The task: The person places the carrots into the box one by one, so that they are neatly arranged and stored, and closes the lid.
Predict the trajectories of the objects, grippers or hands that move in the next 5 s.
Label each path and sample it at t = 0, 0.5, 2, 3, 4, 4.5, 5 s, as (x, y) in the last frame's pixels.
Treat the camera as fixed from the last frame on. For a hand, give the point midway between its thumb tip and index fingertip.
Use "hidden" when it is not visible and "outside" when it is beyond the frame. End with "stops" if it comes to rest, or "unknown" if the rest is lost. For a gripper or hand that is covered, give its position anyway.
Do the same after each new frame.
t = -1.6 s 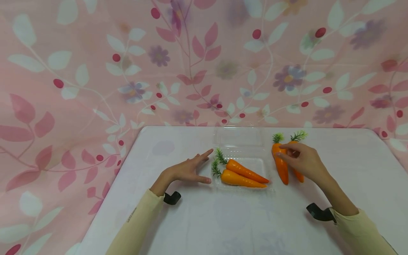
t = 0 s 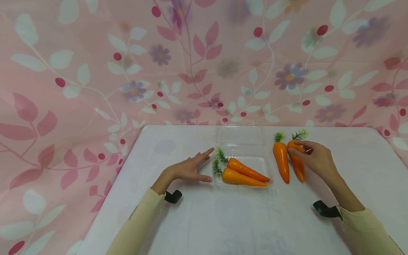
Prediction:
orange toy carrot: (296, 159) (297, 158) (298, 159) (302, 160) (301, 157) (299, 154) (294, 151)
right hand: (293, 148) (296, 147) (297, 154) (298, 155) (298, 150) (296, 147) (290, 145)

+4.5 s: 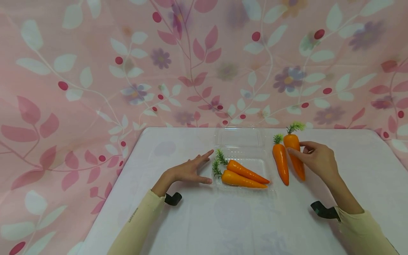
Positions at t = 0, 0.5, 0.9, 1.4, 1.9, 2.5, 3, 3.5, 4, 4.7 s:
orange toy carrot: (295, 154) (289, 151) (283, 150) (276, 149) (267, 149) (256, 153) (252, 156) (250, 159) (245, 162) (244, 164)
right hand: (294, 149) (289, 147) (283, 146) (275, 146) (265, 145) (252, 149) (248, 153) (245, 158) (241, 162) (244, 165)

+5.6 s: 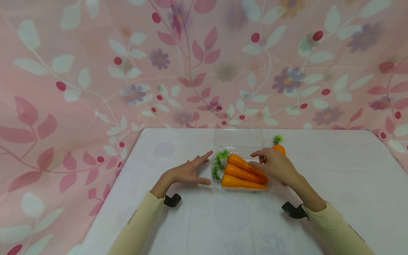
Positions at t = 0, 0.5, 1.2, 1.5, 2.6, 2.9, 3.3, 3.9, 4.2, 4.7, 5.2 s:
orange toy carrot: (280, 152) (280, 152) (280, 152) (280, 152) (279, 162) (279, 163) (278, 163) (281, 162) (283, 161) (287, 159) (288, 154)
right hand: (250, 163) (257, 160) (270, 156) (275, 155) (281, 156) (282, 157) (281, 159) (281, 161) (283, 161) (287, 158) (289, 155)

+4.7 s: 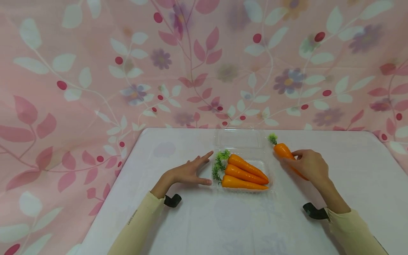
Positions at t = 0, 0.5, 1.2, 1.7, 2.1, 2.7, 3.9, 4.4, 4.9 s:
orange toy carrot: (289, 159) (291, 155) (283, 154) (275, 155) (270, 157) (263, 158) (246, 166) (245, 170) (244, 173)
right hand: (288, 159) (290, 156) (281, 154) (273, 157) (268, 159) (261, 161) (247, 170) (243, 173) (243, 177)

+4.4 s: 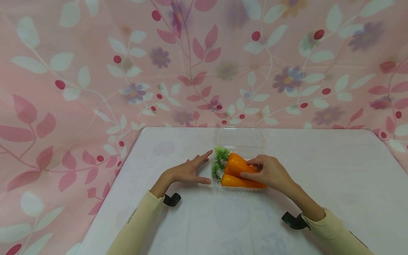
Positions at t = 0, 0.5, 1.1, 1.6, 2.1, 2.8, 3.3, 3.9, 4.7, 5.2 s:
right hand: (243, 172) (242, 175) (241, 177) (242, 177) (248, 172) (262, 147) (264, 137) (267, 135) (265, 135) (267, 127)

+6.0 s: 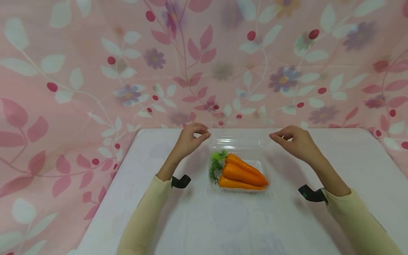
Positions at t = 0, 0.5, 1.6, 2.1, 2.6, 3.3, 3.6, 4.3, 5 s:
clear plastic box with hinged lid: (240, 157) (240, 164) (241, 169) stops
left hand: (208, 136) (207, 153) (209, 175) (208, 179) (209, 186) (210, 188) stops
right hand: (271, 138) (272, 156) (274, 175) (273, 181) (272, 189) stops

